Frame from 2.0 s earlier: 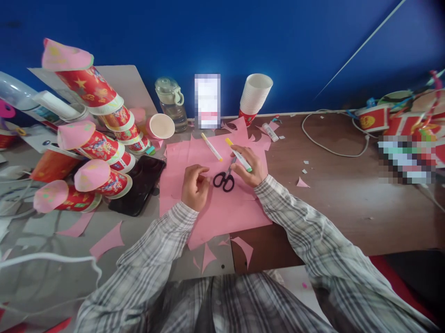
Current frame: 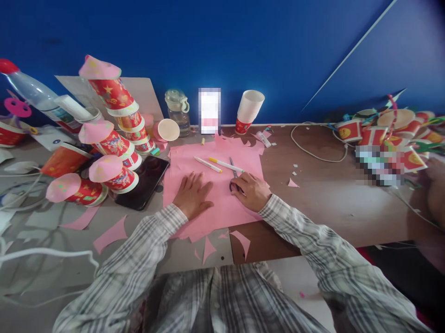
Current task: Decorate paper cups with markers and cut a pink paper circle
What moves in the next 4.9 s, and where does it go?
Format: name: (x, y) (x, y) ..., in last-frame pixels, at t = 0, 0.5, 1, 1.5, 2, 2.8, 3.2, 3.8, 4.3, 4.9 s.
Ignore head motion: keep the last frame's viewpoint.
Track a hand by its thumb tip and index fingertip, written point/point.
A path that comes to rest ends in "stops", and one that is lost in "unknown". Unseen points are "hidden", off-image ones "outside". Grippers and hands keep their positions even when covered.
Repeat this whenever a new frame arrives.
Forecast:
black-handled scissors: (235, 179) (241, 193) (247, 198) (258, 194) (270, 183) (254, 167) (267, 191) (257, 186) stops
left hand: (211, 202)/(211, 183) (202, 208)/(211, 193) (198, 209)/(211, 195) (178, 179)/(193, 171) (211, 213)/(220, 195) (226, 215)/(226, 190) (208, 209)/(215, 192) (210, 212)/(218, 196) (235, 214)/(235, 186) (236, 214)/(235, 188)
right hand: (233, 187)/(231, 185) (240, 198)/(241, 201) (252, 203)/(245, 199) (267, 199)/(256, 198) (269, 192)/(258, 185) (261, 171)/(239, 171) (263, 201)/(259, 201) (253, 197)/(258, 194) (250, 191)/(253, 193) (248, 192)/(251, 191)

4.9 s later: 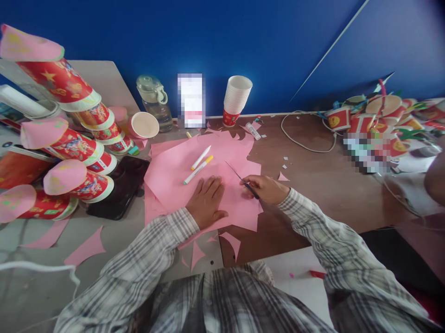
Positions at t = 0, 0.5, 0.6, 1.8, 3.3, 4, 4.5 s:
black-handled scissors: (245, 183) (247, 182) (248, 179) (225, 161) (227, 161) (233, 155) (234, 149)
left hand: (226, 213)/(224, 185) (227, 215)/(224, 186) (227, 215)/(223, 186) (200, 178)/(204, 167) (205, 301)/(231, 292) (199, 179)/(201, 164) (195, 176)/(195, 170)
right hand: (237, 191)/(241, 189) (237, 190)/(241, 187) (239, 187)/(244, 183) (219, 159)/(220, 162) (221, 154)/(221, 159) (224, 157)/(228, 154) (231, 160)/(233, 150)

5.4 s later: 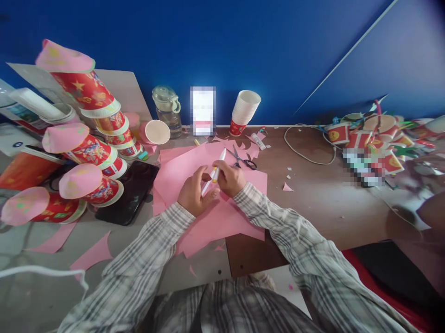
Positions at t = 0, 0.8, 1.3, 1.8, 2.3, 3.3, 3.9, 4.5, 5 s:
white marker with yellow cap and green end: (207, 186) (214, 195) (187, 164) (191, 182) (207, 190) (203, 170) (194, 159) (191, 164) (191, 164)
uncapped white marker with yellow end: (218, 166) (236, 194) (231, 200) (238, 200) (248, 203) (239, 197) (241, 201) (241, 203) (277, 134)
pink paper sheet: (211, 201) (211, 201) (209, 196) (220, 196) (225, 200) (224, 201) (227, 205) stops
left hand: (215, 188)/(209, 170) (197, 204)/(197, 204) (175, 173)/(178, 169) (179, 190)/(178, 195) (192, 195)/(194, 196) (193, 177)/(196, 174) (185, 166)/(189, 158) (204, 194)/(207, 186) (213, 210)/(213, 195)
right hand: (217, 173)/(210, 165) (232, 203)/(222, 199) (225, 211)/(212, 205) (230, 211)/(222, 198) (240, 213)/(233, 202) (238, 206)/(226, 197) (239, 211)/(221, 202) (238, 213)/(221, 205) (259, 147)/(257, 140)

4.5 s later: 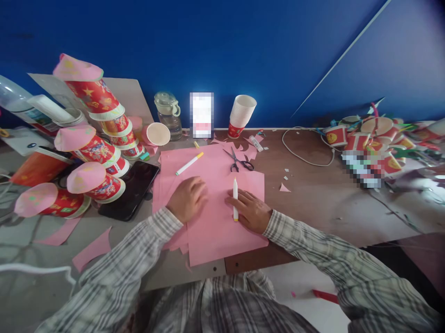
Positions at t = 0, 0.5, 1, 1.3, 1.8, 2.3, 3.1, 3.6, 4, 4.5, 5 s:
uncapped white marker with yellow end: (236, 201) (269, 135) (251, 94) (252, 92) (288, 52) (230, 175) (240, 181) (244, 184) (231, 193) (219, 193) (214, 195)
pink paper sheet: (224, 203) (224, 203) (224, 203) (224, 203) (216, 204) (216, 208) (218, 208) (218, 208) (217, 204) (225, 205) (226, 206)
red printed paper cup: (243, 106) (243, 106) (241, 107) (242, 105) (245, 73) (212, 194) (218, 189) (209, 181) (185, 167) (184, 168) (159, 160)
left hand: (202, 193)/(205, 186) (211, 209)/(211, 194) (212, 212)/(213, 195) (212, 213)/(213, 195) (213, 211)/(212, 194) (211, 207)/(213, 191) (212, 207)/(201, 174) (204, 198)/(196, 175) (186, 183)/(168, 162) (184, 182)/(168, 161) (161, 175)/(144, 152)
right hand: (235, 213)/(218, 204) (255, 148)/(253, 141) (245, 108)/(244, 107) (247, 105)/(245, 105) (265, 81)/(263, 51) (221, 187)/(212, 182) (233, 190)/(230, 184) (230, 193)/(231, 183) (227, 201)/(219, 195) (214, 207)/(205, 194) (209, 208)/(202, 198)

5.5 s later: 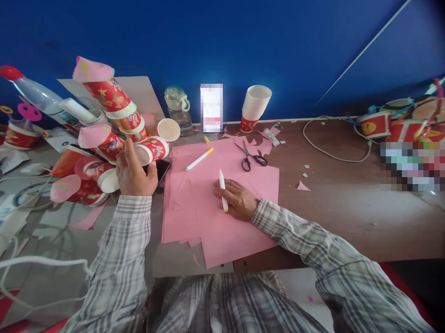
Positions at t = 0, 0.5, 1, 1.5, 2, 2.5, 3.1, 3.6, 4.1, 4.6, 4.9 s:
uncapped white marker with yellow end: (223, 191) (223, 191) (223, 190) (224, 189) (235, 181) (239, 178) (229, 168) (223, 163) (219, 151) stops
red printed paper cup: (152, 151) (158, 148) stops
left hand: (152, 167)/(126, 138) (160, 159)/(145, 132) (178, 172)/(170, 154) (209, 206)/(210, 195) (219, 222)/(215, 196) stops
right hand: (218, 203)/(210, 193) (218, 203)/(210, 195) (218, 203)/(211, 194) (220, 201)/(211, 191) (226, 197)/(221, 179) (231, 188)/(229, 177) (224, 182)/(218, 168) (213, 176)/(215, 164) (216, 156)/(214, 147) stops

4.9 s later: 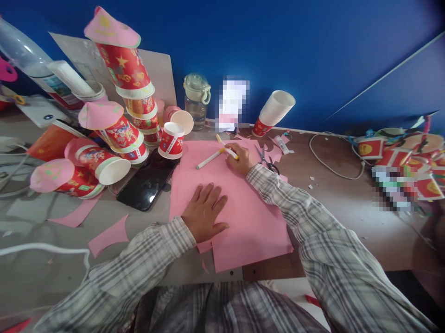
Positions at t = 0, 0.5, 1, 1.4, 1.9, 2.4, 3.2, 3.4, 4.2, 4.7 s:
uncapped white marker with yellow end: (230, 151) (227, 148) (222, 145) stops
right hand: (225, 154)/(223, 148) (224, 154)/(221, 145) (223, 161)/(222, 145) (262, 174)/(260, 165) (257, 172)/(254, 167) (251, 175)/(245, 171) (230, 160)/(224, 157) (220, 168)/(215, 165) (209, 181)/(203, 180) (233, 202)/(227, 186)

